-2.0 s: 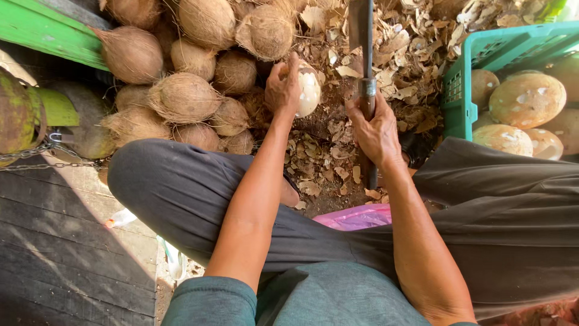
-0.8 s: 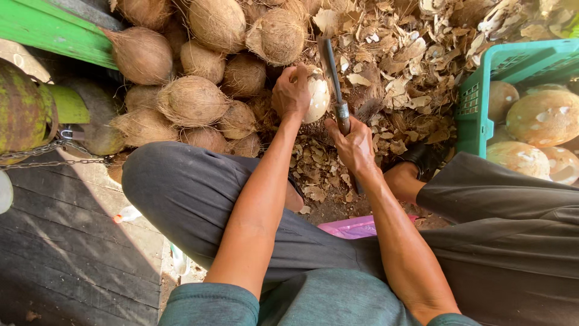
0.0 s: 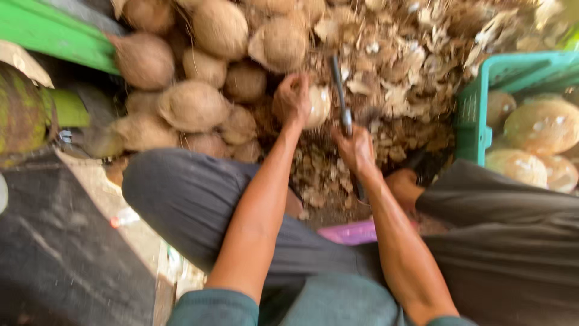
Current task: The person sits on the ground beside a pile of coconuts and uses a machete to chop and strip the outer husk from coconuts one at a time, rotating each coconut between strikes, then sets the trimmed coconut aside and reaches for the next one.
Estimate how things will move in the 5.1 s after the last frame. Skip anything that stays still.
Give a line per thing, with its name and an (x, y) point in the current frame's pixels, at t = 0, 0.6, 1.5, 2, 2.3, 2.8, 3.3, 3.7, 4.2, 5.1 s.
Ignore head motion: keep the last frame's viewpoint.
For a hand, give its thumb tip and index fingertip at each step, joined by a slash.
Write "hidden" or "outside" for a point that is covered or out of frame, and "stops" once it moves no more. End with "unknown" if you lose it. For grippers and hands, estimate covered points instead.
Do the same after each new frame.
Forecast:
machete with dark handle: (346, 118) (342, 117) (355, 115) (349, 121) (358, 111) (345, 125) (346, 124) (358, 113) (344, 123) (359, 116)
left hand: (304, 74)/(304, 80) (303, 76)/(301, 83) (302, 71)/(303, 87) (321, 83)/(289, 76) (305, 75)/(301, 84) (297, 73)/(308, 85) (297, 74)/(306, 86) (314, 72)/(304, 83) (307, 71)/(290, 75) (315, 77)/(295, 75)
right hand: (334, 126)/(342, 136) (332, 135)/(340, 147) (342, 128)/(349, 141) (337, 137)/(347, 147) (345, 127)/(350, 139) (339, 133)/(347, 146) (341, 132)/(348, 146) (343, 125)/(351, 137) (333, 136)/(340, 147) (333, 134)/(338, 138)

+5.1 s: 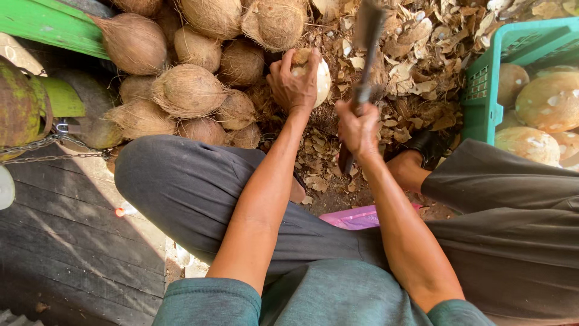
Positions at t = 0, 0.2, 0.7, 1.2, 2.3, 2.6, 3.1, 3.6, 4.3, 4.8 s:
machete with dark handle: (362, 94) (341, 107) (369, 87) (350, 103) (350, 106) (366, 86) (364, 90) (360, 96) (354, 95) (349, 93)
left hand: (315, 54)/(294, 52) (318, 53)/(295, 49) (301, 48)/(296, 65) (306, 49)/(295, 68) (302, 56)/(294, 60) (295, 55)/(292, 63) (296, 52)/(287, 69) (286, 54)/(271, 75) (301, 51)/(265, 76) (295, 44)/(292, 55)
right hand: (336, 114)/(340, 119) (328, 122)/(337, 130) (355, 102)/(362, 116) (347, 114)/(351, 125) (341, 125)/(350, 133) (347, 105)/(354, 116) (353, 111)/(360, 118) (351, 110)/(355, 121) (340, 112)/(349, 114) (340, 109)/(344, 113)

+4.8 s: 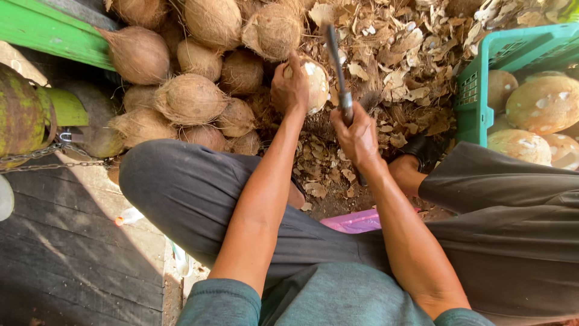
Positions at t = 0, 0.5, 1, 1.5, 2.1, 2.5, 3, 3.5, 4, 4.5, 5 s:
machete with dark handle: (346, 101) (347, 109) (354, 101) (359, 93) (342, 107) (344, 112) (351, 105) (342, 108) (345, 109) (353, 101) (342, 111)
left hand: (293, 54)/(290, 65) (300, 51)/(290, 60) (316, 70)/(296, 71) (299, 54)/(298, 68) (302, 57)/(298, 75) (290, 60)/(293, 73) (294, 59)/(296, 80) (297, 60)/(297, 80) (296, 62)/(295, 77) (295, 60)/(288, 73) (300, 61)/(293, 72)
right hand: (338, 116)/(342, 119) (341, 122)/(343, 131) (343, 116)/(350, 126) (342, 109)/(352, 122) (332, 116)/(343, 127) (332, 126)/(336, 132) (334, 115)/(342, 125) (328, 121)/(341, 132) (330, 120)/(336, 132) (339, 115)/(345, 127) (335, 121)/(344, 133)

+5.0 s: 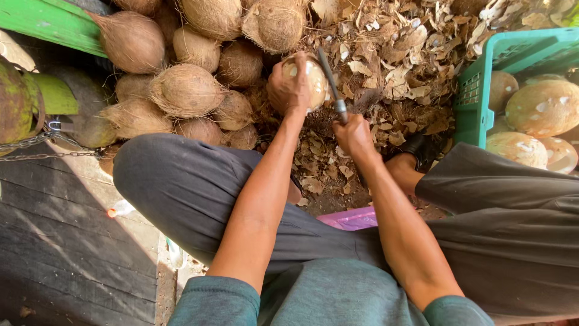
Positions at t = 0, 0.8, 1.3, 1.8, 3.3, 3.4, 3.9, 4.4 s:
machete with dark handle: (341, 107) (350, 100) (346, 103) (337, 111) (352, 95) (350, 98) (360, 89) (360, 91)
left hand: (300, 54)/(292, 64) (301, 54)/(292, 66) (312, 59)/(287, 64) (293, 57)/(286, 78) (300, 48)/(297, 63) (299, 49)/(297, 65) (307, 52)/(296, 49) (307, 55)/(302, 60)
right hand: (334, 117)/(342, 129) (338, 119)/(347, 128) (332, 119)/(337, 126) (334, 121)/(336, 130) (336, 104)/(345, 120) (336, 107)/(341, 119) (342, 100)/(351, 115) (340, 98)/(350, 116)

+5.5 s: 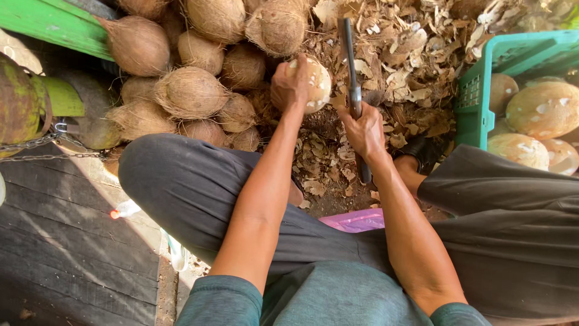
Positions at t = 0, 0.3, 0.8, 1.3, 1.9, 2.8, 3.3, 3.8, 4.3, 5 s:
machete with dark handle: (356, 96) (358, 103) (348, 107) (339, 109) (377, 86) (353, 101) (350, 102) (345, 111) (352, 108) (354, 108)
left hand: (301, 55)/(298, 71) (302, 55)/(298, 71) (307, 61)/(296, 62) (313, 60)/(288, 58) (313, 69)/(295, 58) (315, 62)/(290, 56) (304, 60)/(295, 66) (302, 57)/(291, 70) (303, 58)/(290, 69) (303, 58)/(297, 74)
right hand: (344, 113)/(350, 122) (344, 113)/(351, 128) (337, 123)/(347, 132) (329, 121)/(337, 131) (351, 102)/(357, 114) (338, 120)/(344, 127) (339, 120)/(344, 123) (335, 122)/(345, 136) (347, 126)/(352, 134) (347, 124)/(350, 132)

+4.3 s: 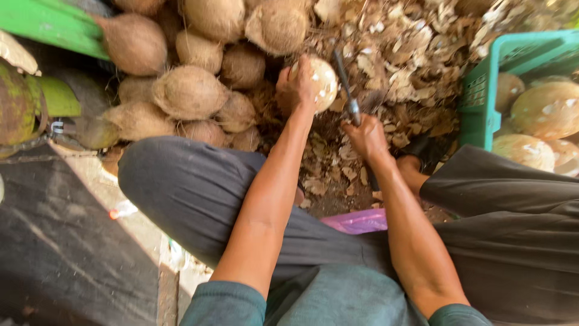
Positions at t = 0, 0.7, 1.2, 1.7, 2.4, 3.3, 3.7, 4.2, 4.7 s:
left hand: (303, 56)/(290, 67) (304, 56)/(297, 72) (304, 57)/(294, 66) (311, 57)/(299, 66) (306, 57)/(296, 65) (303, 52)/(306, 67) (303, 53)/(303, 62) (304, 51)/(302, 61) (302, 58)/(300, 59)
right hand: (348, 125)/(353, 133) (348, 123)/(351, 131) (347, 129)/(352, 134) (347, 122)/(349, 133) (336, 126)/(345, 135) (338, 115)/(344, 128) (344, 117)/(352, 128) (346, 115)/(352, 129) (339, 122)/(346, 134)

